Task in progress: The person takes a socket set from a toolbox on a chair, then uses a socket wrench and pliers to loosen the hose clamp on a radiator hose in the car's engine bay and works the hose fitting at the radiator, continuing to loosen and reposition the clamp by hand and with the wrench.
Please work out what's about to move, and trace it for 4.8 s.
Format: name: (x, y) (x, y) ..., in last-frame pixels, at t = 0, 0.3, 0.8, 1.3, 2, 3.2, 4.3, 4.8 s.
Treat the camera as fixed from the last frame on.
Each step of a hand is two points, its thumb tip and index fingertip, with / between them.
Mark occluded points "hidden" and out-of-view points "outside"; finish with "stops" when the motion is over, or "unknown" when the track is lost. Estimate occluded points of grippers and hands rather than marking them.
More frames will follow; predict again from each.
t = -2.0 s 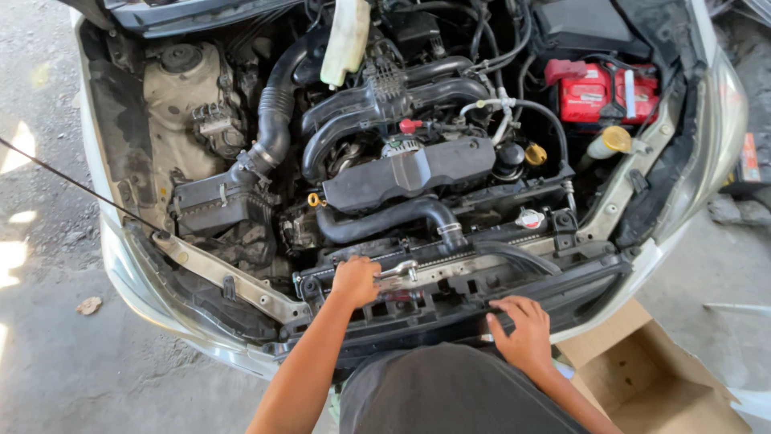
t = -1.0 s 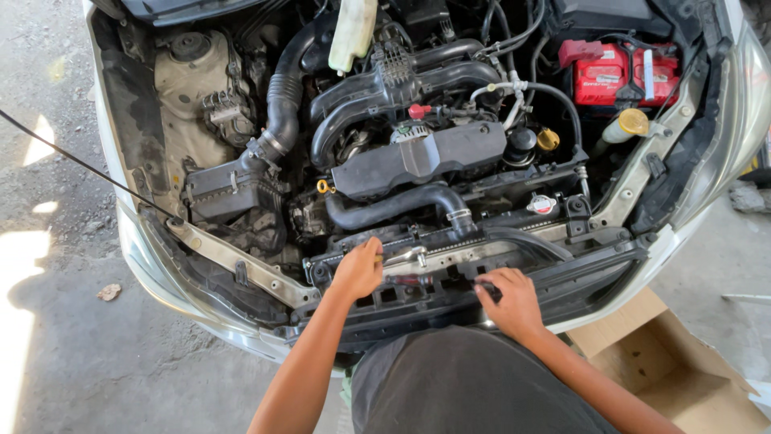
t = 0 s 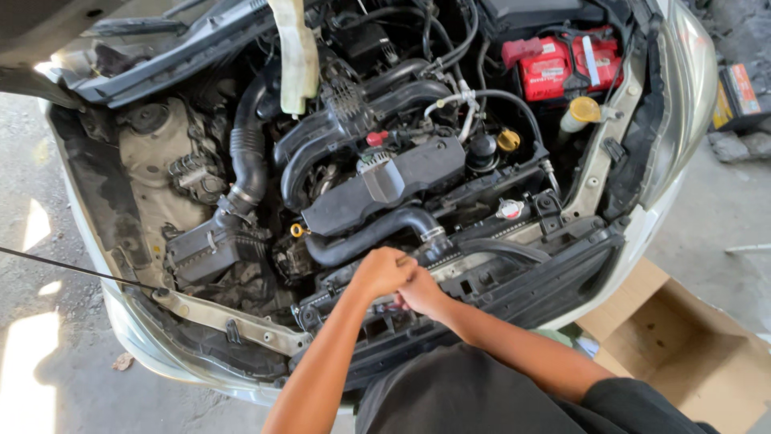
left hand: (411, 262)/(403, 269) (406, 254)/(393, 259) (411, 250)/(398, 256) (410, 259)/(399, 255) (391, 267)/(384, 255) (399, 258)/(384, 243) (388, 268)/(385, 261) (385, 276)/(385, 266)
right hand: (393, 281)/(394, 287) (400, 255)/(391, 270) (410, 250)/(397, 256) (411, 244)/(395, 257) (404, 247)/(387, 262) (410, 241)/(394, 258) (398, 236)/(383, 246) (390, 242)/(380, 246)

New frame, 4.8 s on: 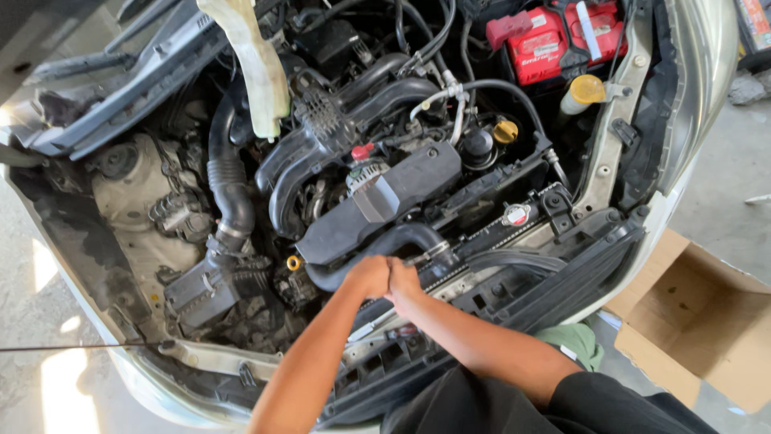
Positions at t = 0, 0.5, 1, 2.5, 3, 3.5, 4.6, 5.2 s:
left hand: (388, 290)/(387, 277) (392, 288)/(393, 279) (396, 287)/(394, 276) (389, 283)/(392, 276) (403, 278)/(401, 268) (405, 280)/(391, 273) (386, 280)/(382, 277) (391, 277)/(385, 282)
right hand: (387, 256)/(378, 261) (394, 260)/(383, 265) (397, 256)/(385, 261) (404, 259)/(388, 263) (409, 251)/(396, 252) (408, 248)/(394, 260) (391, 252)/(385, 257) (393, 251)/(385, 258)

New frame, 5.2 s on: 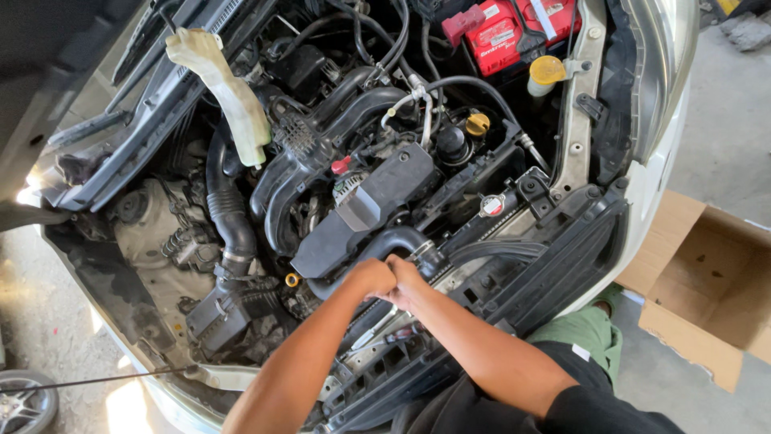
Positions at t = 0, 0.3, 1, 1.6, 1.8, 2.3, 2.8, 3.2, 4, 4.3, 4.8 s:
yellow-handled pliers: (399, 265) (398, 265) (406, 252) (406, 251) (407, 251) (405, 254) (407, 249) stops
dark-handled screwdriver: (404, 333) (404, 333) (431, 317) (472, 279) (472, 274) (468, 272) (464, 282) (453, 281) (447, 292) (444, 287) (422, 263)
left hand: (385, 283)/(381, 289) (392, 277)/(383, 278) (405, 256)/(380, 270) (404, 255)/(379, 277) (404, 255)/(378, 281) (403, 257)/(376, 288) (404, 253)/(379, 283) (405, 249)/(380, 275) (405, 245)/(380, 268) stops
right hand: (384, 258)/(377, 265) (394, 296)/(395, 298) (446, 336)/(449, 318) (480, 293)/(470, 272) (481, 291)/(470, 270) (477, 287)/(469, 269) (474, 298)/(466, 277) (466, 300)/(455, 279) (452, 302)/(450, 287) (446, 299)/(446, 285) (430, 277)/(428, 258)

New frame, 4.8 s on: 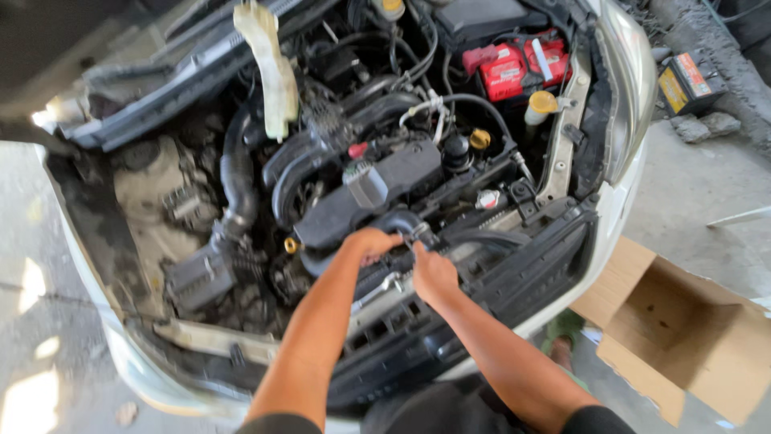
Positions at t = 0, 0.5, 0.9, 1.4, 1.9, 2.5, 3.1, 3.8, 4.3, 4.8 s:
dark-handled screwdriver: (418, 252) (434, 278) (435, 275) (440, 278) (436, 277) (456, 254) (462, 259) (472, 272) (459, 265) (455, 265)
right hand: (423, 265)/(423, 249) (434, 290)/(439, 278) (432, 284)/(437, 271) (441, 288)/(449, 278) (434, 283)/(443, 275) (462, 270)/(459, 255) (469, 276)/(464, 264) (468, 278)/(472, 270) (458, 275)/(462, 268) (457, 276)/(459, 267)

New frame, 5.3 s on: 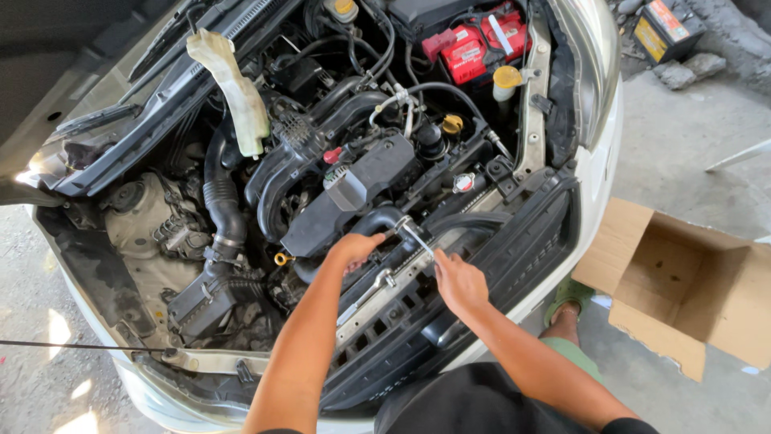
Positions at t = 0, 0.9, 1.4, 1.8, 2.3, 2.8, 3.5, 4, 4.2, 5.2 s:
yellow-handled pliers: (388, 234) (389, 235) (388, 238) (388, 238) (388, 235) (385, 234) (386, 236) (384, 249) (385, 255) (380, 265)
dark-handled screwdriver: (435, 257) (429, 268) (433, 263) (431, 264) (426, 258) (420, 260) (441, 250) (397, 245) (391, 255) (452, 227)
left hand: (384, 236)/(363, 259) (386, 236)/(363, 259) (386, 240)/(363, 269) (386, 241)/(361, 267) (385, 238)/(364, 258) (384, 237)/(364, 250) (383, 240)/(366, 263) (384, 248)/(365, 265) (386, 255)/(372, 274) (381, 268)/(363, 286)
right hand: (437, 267)/(437, 258) (432, 271)/(445, 270) (434, 265)/(447, 272) (431, 263)/(444, 269) (425, 261)/(440, 267) (420, 259)/(433, 266) (441, 250)/(452, 254) (399, 242)/(412, 249) (393, 263)/(405, 262) (454, 230)/(455, 227)

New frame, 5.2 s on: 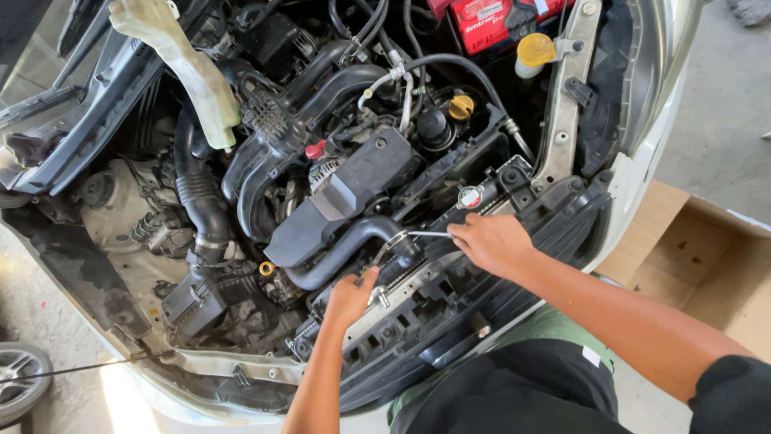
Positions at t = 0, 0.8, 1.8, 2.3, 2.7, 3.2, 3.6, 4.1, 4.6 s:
yellow-handled pliers: (375, 263) (381, 256) (380, 247) stops
dark-handled screwdriver: (454, 235) (451, 240) (442, 269) (438, 268) (441, 267) (451, 263) (451, 259) (452, 258) (453, 268)
left hand: (374, 270)/(358, 282) (379, 263)/(362, 277) (380, 253)/(364, 269) (382, 255)/(368, 271) stops
right hand: (456, 240)/(458, 234) (451, 249)/(458, 243) (440, 275)/(452, 278) (433, 274)/(448, 278) (441, 273)/(449, 283) (448, 263)/(461, 268) (448, 265)/(462, 264) (446, 261)/(460, 262) (448, 272)/(464, 279)

